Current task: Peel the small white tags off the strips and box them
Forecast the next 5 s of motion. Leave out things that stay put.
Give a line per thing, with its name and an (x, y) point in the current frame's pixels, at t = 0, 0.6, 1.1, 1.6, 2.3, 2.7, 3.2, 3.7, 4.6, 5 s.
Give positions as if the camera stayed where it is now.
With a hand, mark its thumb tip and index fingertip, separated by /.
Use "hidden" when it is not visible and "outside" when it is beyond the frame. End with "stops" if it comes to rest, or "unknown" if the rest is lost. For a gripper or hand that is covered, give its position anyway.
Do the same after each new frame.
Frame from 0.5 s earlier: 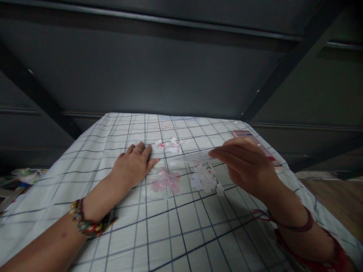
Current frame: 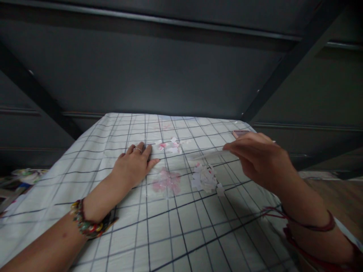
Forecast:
thin white printed card: (216, 150) (227, 152) (213, 141) (220, 142) (228, 144) (230, 146) (224, 144) (222, 147) (220, 148) (220, 151)
right hand: (239, 151)/(220, 153) (245, 144)/(232, 148) (233, 140)/(217, 140) (240, 141)/(222, 142) (246, 141)/(231, 142) (248, 142)/(232, 142) (247, 143)/(230, 145) (244, 144)/(227, 147) (240, 145)/(222, 149) (243, 148)/(224, 151)

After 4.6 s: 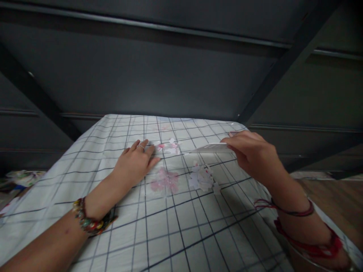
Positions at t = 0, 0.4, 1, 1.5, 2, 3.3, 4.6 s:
thin white printed card: (216, 148) (216, 151) (213, 155) (210, 150) stops

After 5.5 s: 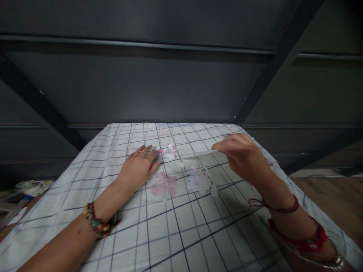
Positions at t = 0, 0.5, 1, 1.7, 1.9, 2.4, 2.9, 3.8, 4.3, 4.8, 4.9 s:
thin white printed card: (205, 153) (204, 160) (200, 151) (197, 154) (194, 158) (201, 161) (208, 158) (195, 155) (193, 162) (202, 156) (199, 160)
right hand: (226, 149)/(209, 153) (225, 150)/(211, 157) (221, 148)/(205, 151) (217, 150)/(201, 153) (214, 152)/(200, 159) (218, 154)/(207, 164) (234, 151)/(216, 157) (217, 153)/(201, 156) (214, 155)/(200, 160) (222, 155)/(205, 159) (220, 155)/(204, 159)

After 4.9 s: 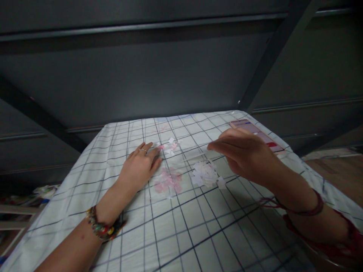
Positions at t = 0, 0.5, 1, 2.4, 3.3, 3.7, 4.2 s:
thin white printed card: (201, 153) (196, 148) (191, 150) hidden (184, 142) (188, 145) (192, 147)
left hand: (159, 159)/(157, 148) (154, 158)/(148, 149) (154, 158)/(149, 150) (151, 159)/(147, 150) (153, 158)/(147, 149) (154, 158)/(148, 148) (154, 158)/(150, 146)
right hand: (225, 145)/(208, 151) (219, 143)/(201, 149) (218, 145)/(198, 150) unknown

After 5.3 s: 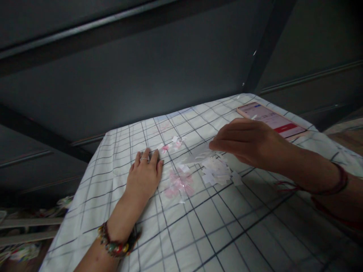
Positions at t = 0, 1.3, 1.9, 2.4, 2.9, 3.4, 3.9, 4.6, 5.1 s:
thin white printed card: (203, 152) (213, 145) (211, 148) (214, 146) (193, 138) (185, 145) (185, 143) (179, 151) (178, 153)
right hand: (223, 139)/(211, 147) (230, 130)/(223, 143) (234, 129)/(222, 143) (233, 128)/(226, 140) (212, 131)/(199, 137) (205, 139)/(192, 144) (201, 141)/(190, 144) (194, 147)/(184, 149) (189, 151)/(181, 154)

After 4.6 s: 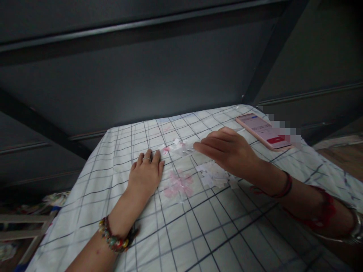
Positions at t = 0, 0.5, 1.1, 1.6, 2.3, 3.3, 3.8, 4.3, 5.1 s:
thin white printed card: (190, 150) (189, 151) (189, 152) (190, 154) (199, 156) (200, 147) (200, 139) (208, 144) (213, 148)
right hand: (204, 147)/(194, 148) (200, 151)/(191, 153) (199, 152)/(191, 154) (203, 149)/(195, 153) (221, 147)/(210, 155) (221, 142)/(207, 149) (220, 136)/(208, 141) (227, 136)/(215, 143) (234, 134)/(223, 142)

